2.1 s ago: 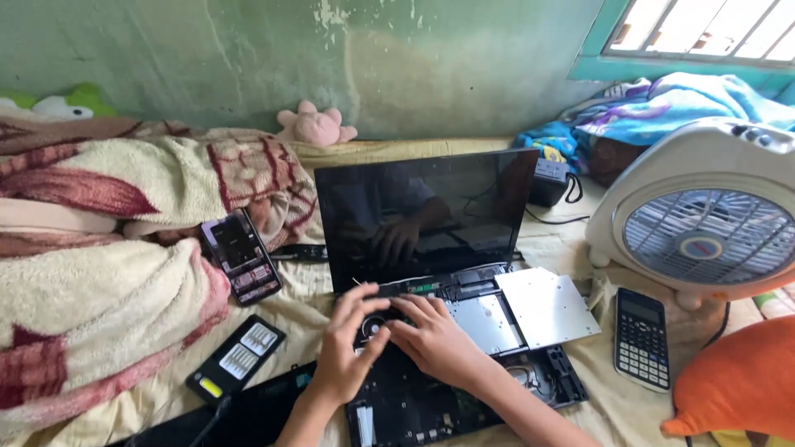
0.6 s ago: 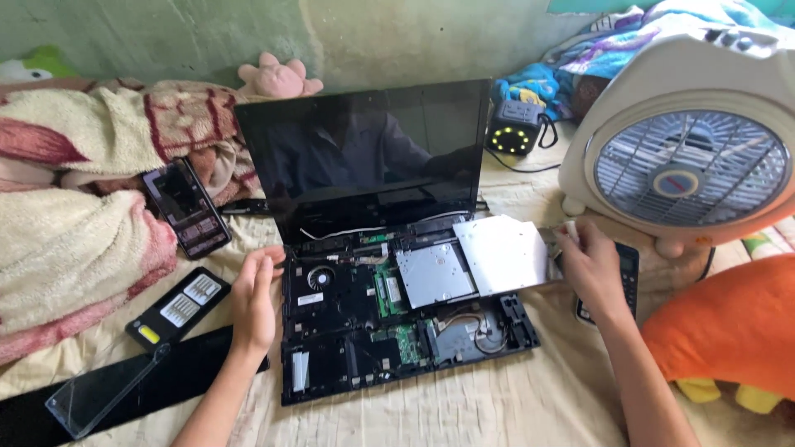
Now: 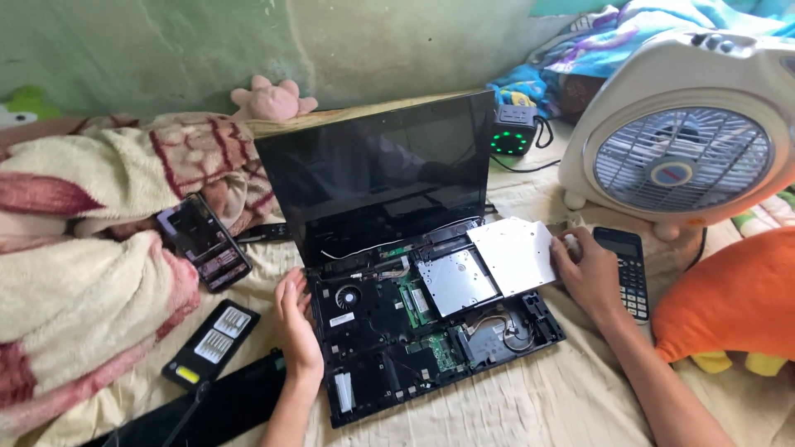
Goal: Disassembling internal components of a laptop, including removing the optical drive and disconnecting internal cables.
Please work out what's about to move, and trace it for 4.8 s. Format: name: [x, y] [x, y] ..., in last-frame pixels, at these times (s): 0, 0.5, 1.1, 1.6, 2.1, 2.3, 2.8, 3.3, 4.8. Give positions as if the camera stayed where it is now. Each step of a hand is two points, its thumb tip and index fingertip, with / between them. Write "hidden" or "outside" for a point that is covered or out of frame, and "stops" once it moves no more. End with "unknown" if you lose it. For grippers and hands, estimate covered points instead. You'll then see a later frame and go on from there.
silver optical drive: [489, 267] [491, 267] [504, 257] [435, 239] [404, 250] [412, 254] [410, 257] [429, 253] [441, 275]
small perforated metal cover plate: [457, 282] [450, 282] [450, 272] [386, 263] [359, 272] [367, 275] [368, 274] [364, 275] [388, 295]
white precision screwdriver: [570, 241] [566, 233] [601, 232] [522, 191] [474, 210] [480, 214] [471, 226] [512, 217] [500, 240]
left hand: [286, 287]/[296, 268] [345, 268]/[345, 258] [421, 247]/[446, 249] [362, 279]/[373, 255] [332, 279]/[348, 266] [341, 284]/[360, 269] [342, 281]/[356, 265] [339, 282]/[352, 268] [373, 299]/[352, 276]
right hand: [554, 242]/[560, 239] [549, 236]/[545, 246] [581, 235]/[559, 229] [504, 197]/[493, 200] [462, 219]/[464, 232] [465, 222]/[483, 239] [458, 232]/[485, 242] [492, 230]/[523, 233] [484, 248]/[490, 234]

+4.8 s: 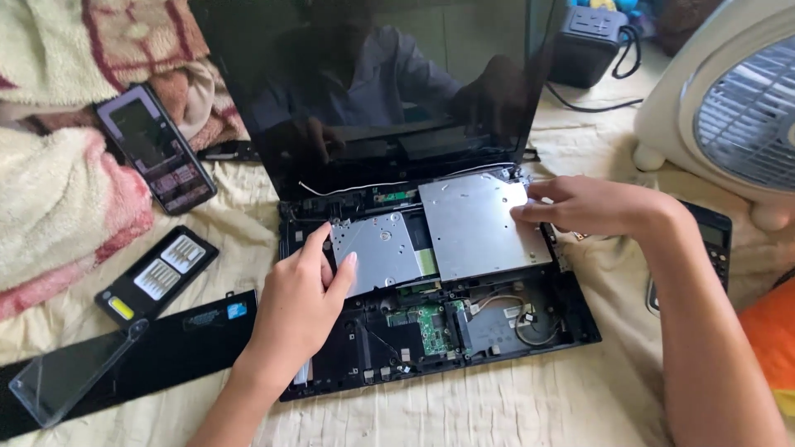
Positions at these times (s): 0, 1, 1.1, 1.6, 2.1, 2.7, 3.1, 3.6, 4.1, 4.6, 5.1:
silver optical drive: [447, 238] [440, 239] [437, 235] [429, 236] [423, 240] [420, 240] [421, 239] [420, 241] [417, 239] stops
small perforated metal cover plate: [376, 253] [375, 251] [371, 248] [364, 247] stops
white precision screwdriver: [537, 202] [541, 204] [541, 202] [451, 174] [424, 173] [413, 186] [413, 185] [399, 190] [396, 186] [397, 193] [397, 197]
left hand: [351, 258]/[331, 223] [352, 243]/[322, 228] [365, 262]/[320, 197] [372, 313]/[361, 202] [365, 294]/[354, 206] [362, 289]/[348, 208] [363, 289]/[349, 209] [364, 289]/[352, 213] [364, 289]/[351, 215] stops
right hand: [513, 211]/[523, 192] [519, 222]/[533, 232] [519, 219]/[541, 229] [425, 175]/[453, 216] [390, 182]/[415, 182] [383, 198]/[407, 194] [384, 196]/[409, 192] [375, 181]/[403, 196] [378, 190]/[389, 180] [391, 198]/[383, 184] [387, 197]/[383, 179]

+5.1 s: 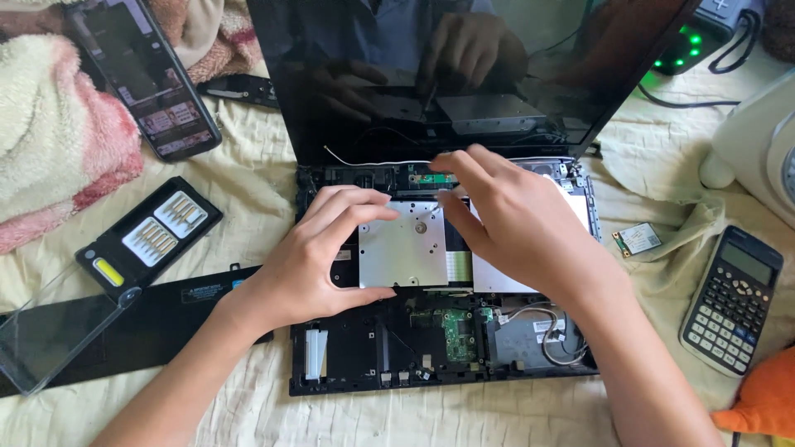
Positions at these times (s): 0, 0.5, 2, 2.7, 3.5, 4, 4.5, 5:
left hand: [396, 295]/[396, 216] [393, 295]/[390, 213] [394, 296]/[386, 212] [393, 293]/[383, 211] [397, 295]/[386, 210] [398, 295]/[396, 207] [397, 295]/[394, 218] [395, 296]/[383, 233]
right hand: [442, 196]/[437, 170] [446, 191]/[447, 193] [442, 207]/[428, 189] [433, 195]/[438, 182] [436, 193]/[433, 178] [440, 200]/[430, 172] [426, 192]/[435, 171] [436, 197]/[438, 185]

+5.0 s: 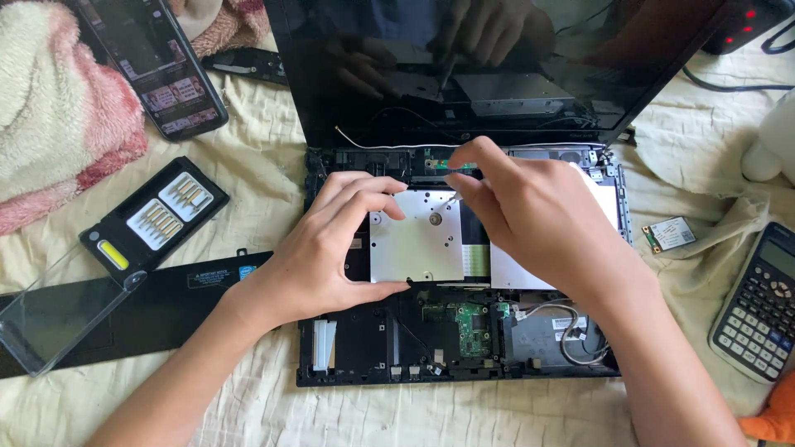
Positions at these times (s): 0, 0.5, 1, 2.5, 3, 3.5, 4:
left hand: [408, 288]/[398, 221] [407, 287]/[390, 229] [407, 288]/[387, 231] stops
right hand: [457, 184]/[459, 171] [457, 185]/[451, 167] [458, 183]/[452, 164] [453, 197]/[464, 174] [464, 192]/[456, 180] [468, 195]/[455, 165] [471, 192]/[458, 161]

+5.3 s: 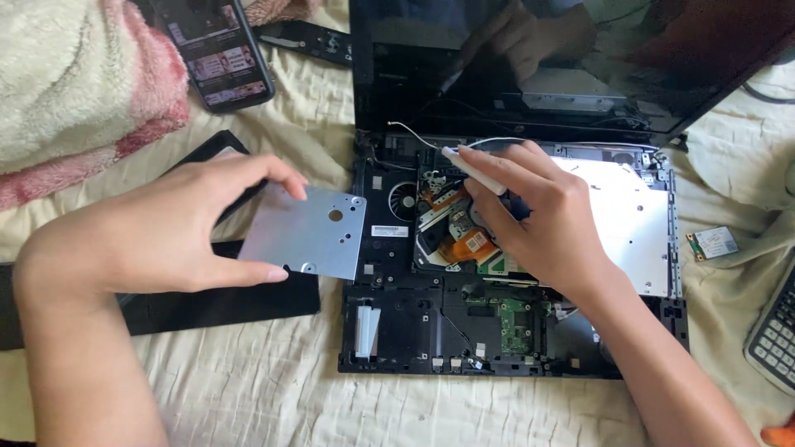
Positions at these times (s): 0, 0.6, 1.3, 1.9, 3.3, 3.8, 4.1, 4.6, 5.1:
silver optical drive: [540, 230] [540, 230] [540, 230] [541, 233] [544, 266] [547, 318] [554, 321] [554, 321] [549, 326]
small perforated metal cover plate: [304, 231] [324, 229] stops
white precision screwdriver: [473, 171] [517, 154] [712, 241] [709, 280] [666, 328] [681, 381] [688, 390] hidden hidden
left hand: [284, 278]/[303, 202] [311, 279]/[315, 217] [398, 217]/[376, 239] [408, 238]/[392, 253] [406, 287]/[392, 305] [404, 343]/[395, 360] [413, 295]/[400, 309] [476, 349]/[464, 233] [462, 286]/[445, 230]
right hand: [473, 183]/[461, 149] [515, 152]/[504, 142] [684, 245]/[687, 280] [649, 258]/[685, 252] [607, 334]/[634, 260] [619, 391]/[646, 278] [629, 396]/[651, 284] [631, 397]/[646, 309] [622, 353]/[663, 282]

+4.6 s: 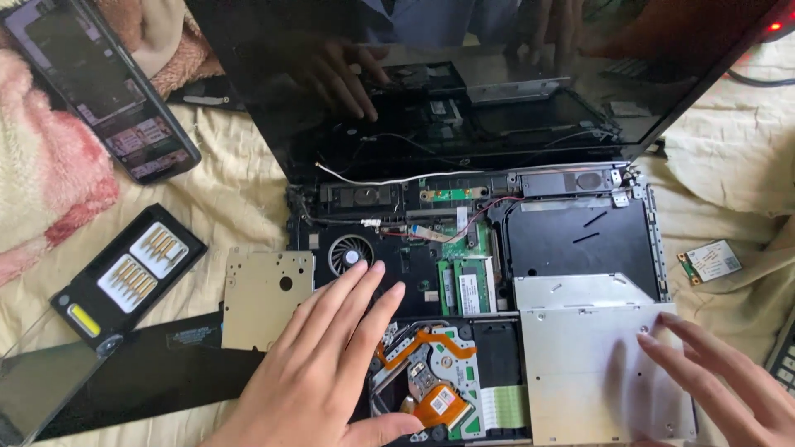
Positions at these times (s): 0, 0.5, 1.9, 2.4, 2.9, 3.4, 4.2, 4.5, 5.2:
silver optical drive: [528, 370] [530, 366] hidden [522, 386] stops
white precision screwdriver: hidden hidden hidden hidden [784, 310] [590, 357] [488, 252] [431, 207] [414, 200]
left hand: [427, 422]/[402, 286] [396, 356]/[379, 286] [386, 326]/[368, 311] [381, 310]/[369, 302] [345, 311]/[344, 305] [309, 275]/[314, 267] [337, 318]/[340, 308] [339, 327]/[342, 316] [336, 330]/[343, 319]
right hand: [632, 445]/[637, 341] [622, 386]/[662, 299] unknown

